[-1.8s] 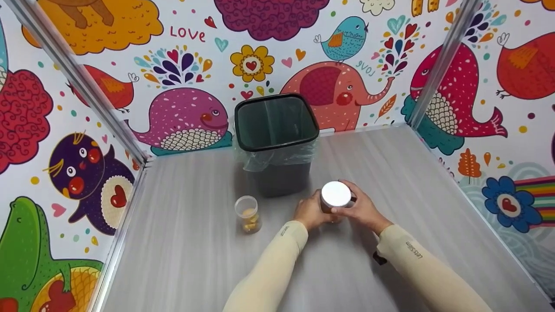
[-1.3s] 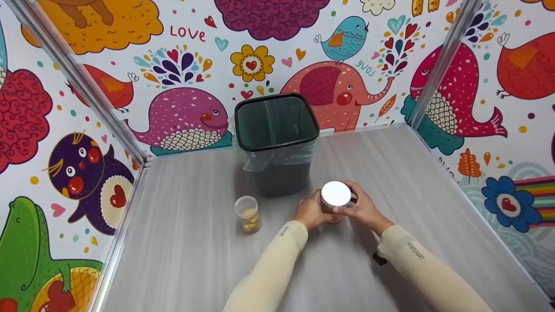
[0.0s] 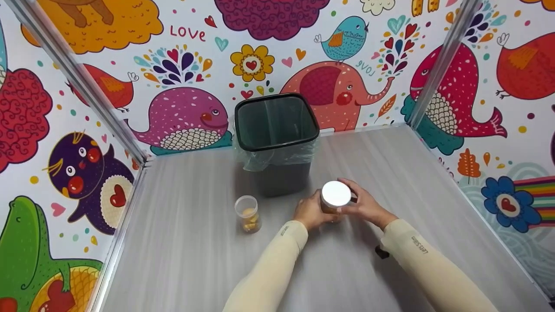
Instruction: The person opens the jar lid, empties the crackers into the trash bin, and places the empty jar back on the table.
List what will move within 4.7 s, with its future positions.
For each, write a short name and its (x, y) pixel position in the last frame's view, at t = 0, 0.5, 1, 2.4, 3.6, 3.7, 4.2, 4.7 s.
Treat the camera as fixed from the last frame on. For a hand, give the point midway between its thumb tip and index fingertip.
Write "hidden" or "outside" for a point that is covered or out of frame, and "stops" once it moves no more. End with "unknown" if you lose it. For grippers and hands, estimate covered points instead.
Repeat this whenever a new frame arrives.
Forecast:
round silver jar lid: (336, 193) (335, 193) (335, 194) (371, 196) (370, 202) (367, 205) stops
right hand: (337, 198) (336, 198) (335, 198) (372, 202) (374, 206) (377, 201) (356, 155) (314, 133)

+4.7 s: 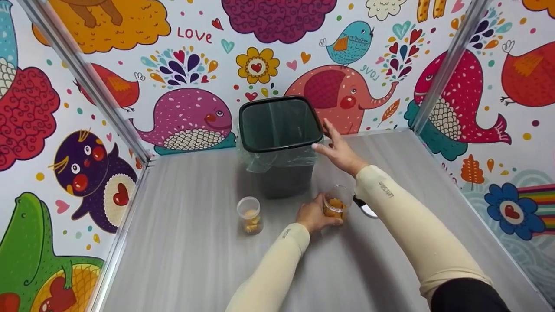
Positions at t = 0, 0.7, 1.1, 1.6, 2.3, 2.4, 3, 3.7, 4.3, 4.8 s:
clear plastic jar: (336, 205) (337, 205) (328, 208) (278, 193) (242, 111) (247, 109) (253, 113) (260, 104) (256, 109) (280, 183)
bunch of golden crackers: (334, 209) (334, 209) (327, 214) (279, 206) (235, 120) (239, 116) (259, 121) hidden hidden hidden
left hand: (335, 212) (336, 211) (330, 216) (279, 198) (243, 118) (246, 115) (252, 116) (267, 109) (257, 115) (283, 187)

